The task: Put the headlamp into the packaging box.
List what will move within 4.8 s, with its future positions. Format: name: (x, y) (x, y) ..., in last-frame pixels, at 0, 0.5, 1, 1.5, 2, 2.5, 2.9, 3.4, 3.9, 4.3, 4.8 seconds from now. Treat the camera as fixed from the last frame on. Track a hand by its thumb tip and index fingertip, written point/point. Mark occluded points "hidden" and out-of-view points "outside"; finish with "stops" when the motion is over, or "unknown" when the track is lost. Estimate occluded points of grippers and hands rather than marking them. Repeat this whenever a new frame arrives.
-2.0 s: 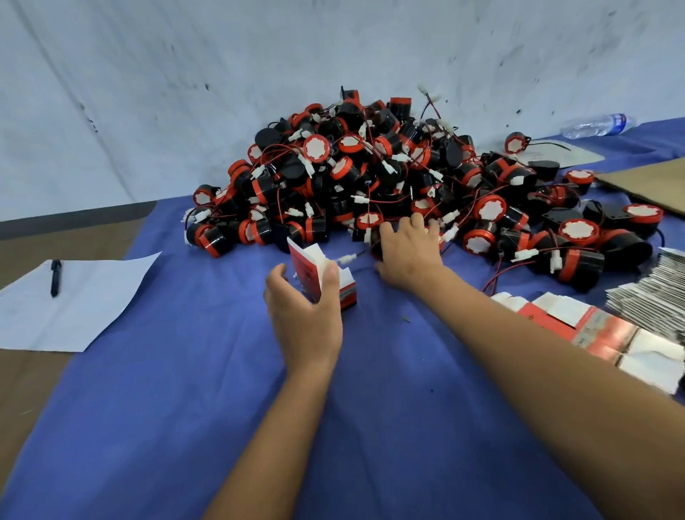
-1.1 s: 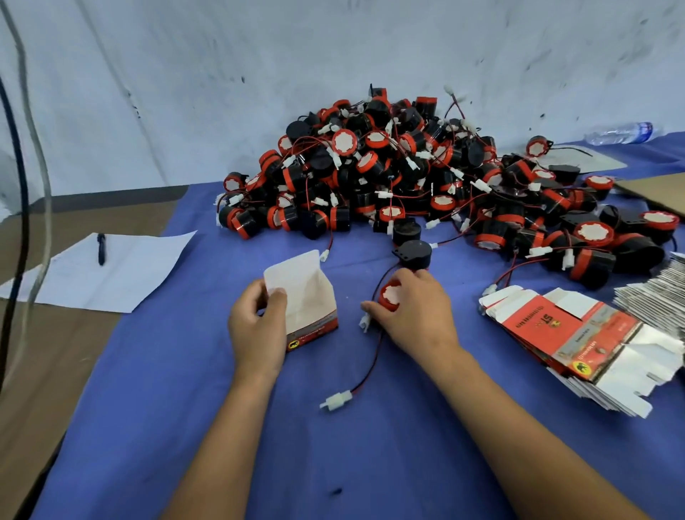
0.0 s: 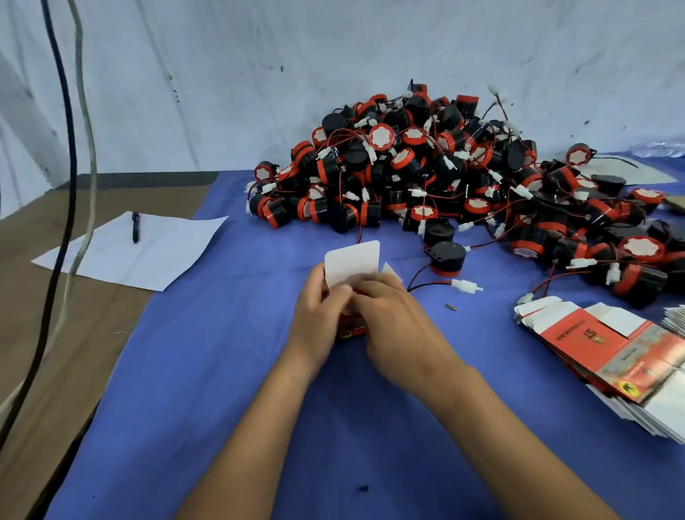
small red packaging box: (353, 295) (364, 296) (360, 299) (365, 296) (369, 296) (368, 298) (362, 292) (363, 279) (359, 282) (366, 272) (369, 291)
black and red headlamp: (343, 290) (356, 298) (357, 300) (368, 299) (370, 298) (373, 300) hidden hidden hidden hidden hidden
left hand: (345, 288)/(356, 273) (338, 282)/(344, 293) (342, 298)/(355, 286) (362, 289)/(358, 287) (367, 290)/(349, 291) (368, 289)/(360, 293) (369, 290)/(361, 297) (366, 291)/(363, 295) (360, 303)/(362, 299) (358, 306)/(361, 301) (384, 323)/(379, 298)
right hand: (375, 323)/(341, 307) (412, 280)/(416, 286) (396, 290)/(390, 294) (397, 292)/(382, 292) (421, 270)/(411, 259) (381, 277)/(369, 278) (380, 284)/(376, 277) (378, 280)/(378, 294) (371, 288)/(363, 279) (355, 301)/(360, 315) (370, 295)/(361, 300)

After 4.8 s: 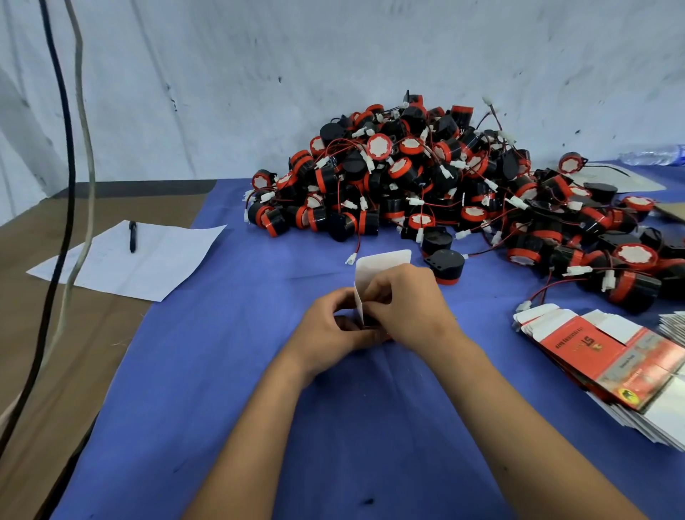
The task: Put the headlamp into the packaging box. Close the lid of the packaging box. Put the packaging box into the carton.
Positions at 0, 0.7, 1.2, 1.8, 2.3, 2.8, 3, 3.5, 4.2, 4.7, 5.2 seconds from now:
small red packaging box: (370, 300) (386, 319) (370, 326) (371, 323) (369, 323) (366, 319) (367, 318) (366, 315) hidden hidden hidden
small red packaging box: (611, 358) (611, 358) (611, 358) (611, 358) (611, 358) (611, 358) (611, 358) (611, 358) (611, 358) (611, 358) (579, 342)
left hand: (386, 332)/(380, 307) (371, 336)/(375, 304) (355, 316)/(364, 301) (366, 340)/(363, 324) (361, 349)/(363, 293) (362, 329)/(358, 305) (356, 321)/(355, 316) (365, 334)/(355, 317) unknown
right hand: (371, 304)/(363, 309) (379, 294)/(380, 290) (397, 310)/(371, 303) (369, 336)/(373, 316) (388, 294)/(366, 291) (384, 318)/(364, 301) (386, 314)/(378, 307) (389, 336)/(378, 321) unknown

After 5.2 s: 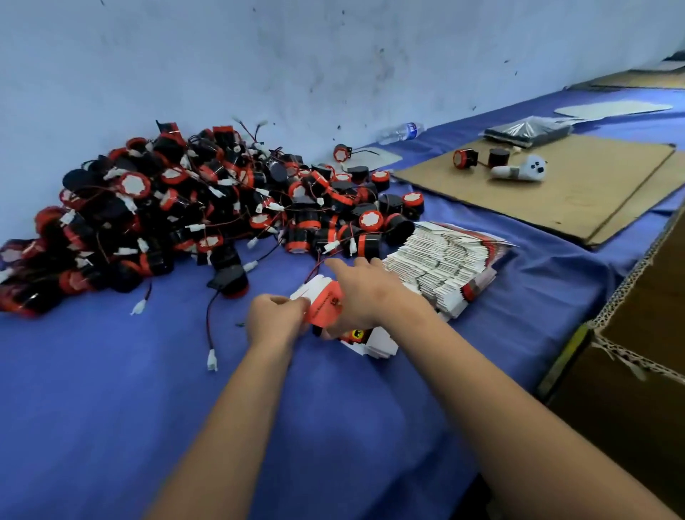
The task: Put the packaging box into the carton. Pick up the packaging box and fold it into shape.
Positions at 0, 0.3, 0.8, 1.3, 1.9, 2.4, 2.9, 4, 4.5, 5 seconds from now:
small red packaging box: (330, 305) (338, 307) (177, 378) (94, 432) (105, 352) (144, 356) (114, 369) (167, 326) (101, 348) (116, 380)
left hand: (308, 303)/(300, 313) (310, 305)/(291, 303) (128, 361)/(163, 336) (83, 389)/(108, 373) (59, 349)/(105, 344) (150, 358)/(137, 340) (81, 341)/(108, 348) (103, 354)/(141, 312) (89, 336)/(112, 321) (110, 366)/(115, 336)
right hand: (321, 341)/(334, 268) (329, 336)/(338, 239) (183, 428)/(114, 313) (87, 486)/(60, 341) (73, 384)/(112, 304) (136, 311)/(94, 352) (100, 357)/(114, 346) (145, 309)/(160, 299) (110, 329)/(131, 301) (119, 364)/(113, 343)

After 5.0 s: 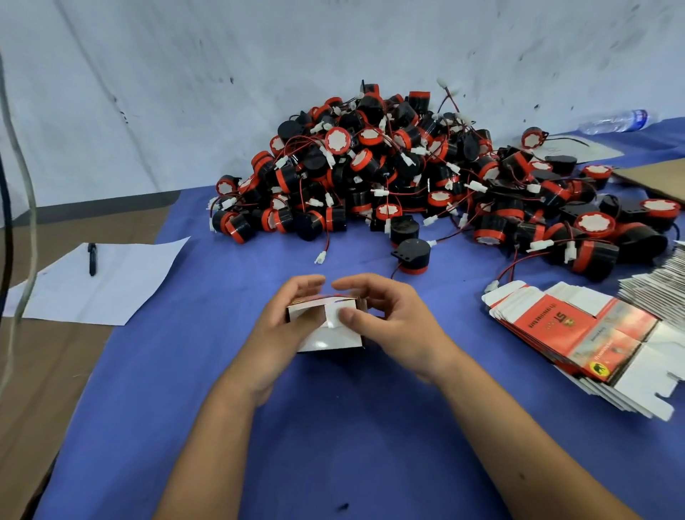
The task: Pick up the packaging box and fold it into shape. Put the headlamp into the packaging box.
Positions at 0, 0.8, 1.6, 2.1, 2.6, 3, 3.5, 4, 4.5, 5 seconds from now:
small red packaging box: (327, 324) (308, 281) (360, 295) (349, 281) (322, 293) (320, 297) (322, 304) (324, 299) (329, 300) (329, 300)
black and red headlamp: (413, 255) (413, 255) (413, 255) (413, 255) (410, 250) (362, 252) (320, 296) (323, 309) hidden hidden
left hand: (328, 309)/(331, 282) (320, 288)/(305, 265) (323, 281)/(341, 257) (329, 280)/(325, 277) (297, 300)/(296, 293) (297, 310)/(297, 284) (297, 294)/(310, 291) (300, 291)/(314, 290) (313, 296)/(315, 295) (336, 298)/(324, 306)
right hand: (337, 310)/(332, 288) (320, 320)/(301, 262) (353, 293)/(354, 274) (343, 316)/(340, 301) (411, 280)/(384, 267) (374, 244)/(358, 241) (330, 285)/(346, 301) (326, 299)/(316, 300) (338, 294)/(340, 296) (342, 289)/(338, 294)

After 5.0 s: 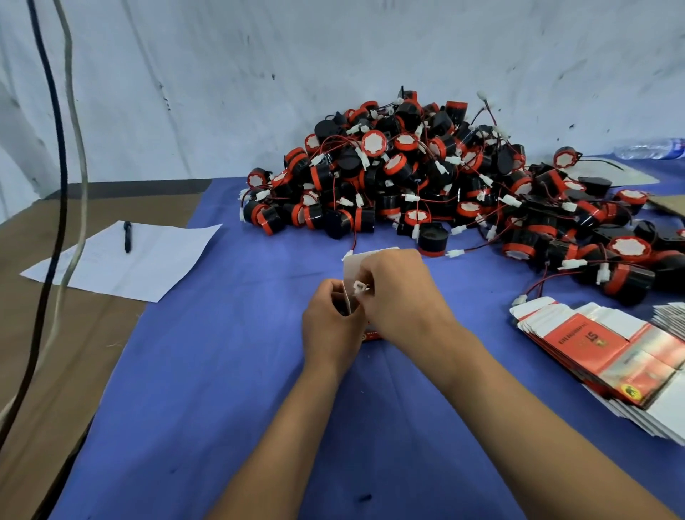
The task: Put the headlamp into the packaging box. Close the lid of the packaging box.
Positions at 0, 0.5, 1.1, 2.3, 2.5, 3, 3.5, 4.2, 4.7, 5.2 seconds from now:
small red packaging box: (359, 297) (362, 279) (373, 299) (375, 305) (374, 308) (371, 319) (370, 318) (370, 319) (366, 313) (366, 311)
left hand: (365, 296)/(353, 303) (359, 296)/(348, 307) (380, 332)/(366, 299) (369, 332)/(363, 293) (345, 291)/(357, 290) (341, 311)/(359, 303) (371, 330)/(364, 316) (365, 346)/(362, 284) (357, 316)/(362, 304) (357, 324)/(361, 311)
right hand: (375, 287)/(370, 292) (353, 281)/(363, 302) (367, 283)/(361, 294) (396, 290)/(388, 285) (392, 291)/(385, 273) (377, 315)/(381, 309) (373, 335)/(377, 310) (379, 298)/(378, 290) (379, 316)/(372, 308) (382, 327)/(374, 318)

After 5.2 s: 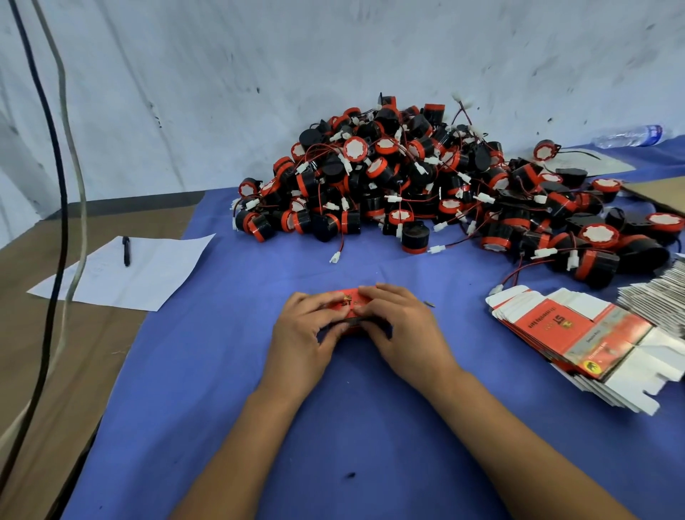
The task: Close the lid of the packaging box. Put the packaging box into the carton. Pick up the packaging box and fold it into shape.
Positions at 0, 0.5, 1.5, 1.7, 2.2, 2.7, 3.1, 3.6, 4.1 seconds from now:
small red packaging box: (350, 308) (466, 283) hidden hidden hidden hidden hidden hidden hidden
small red packaging box: (582, 332) (582, 332) (582, 332) (570, 329) (555, 321) (375, 316) (318, 338) (365, 296) (373, 289)
left hand: (342, 321)/(345, 308) (459, 286)/(472, 267) outside (510, 316)/(502, 312) (517, 300)/(505, 303) (326, 266)/(371, 290) (308, 313)/(324, 301) (348, 291)/(353, 279) (370, 305)/(356, 275)
right hand: (366, 322)/(358, 314) (459, 306)/(470, 281) outside (574, 357)/(587, 300) (538, 355)/(579, 256) (367, 365)/(370, 233) (313, 387)/(328, 258) (397, 263)/(336, 276) (385, 255)/(343, 274)

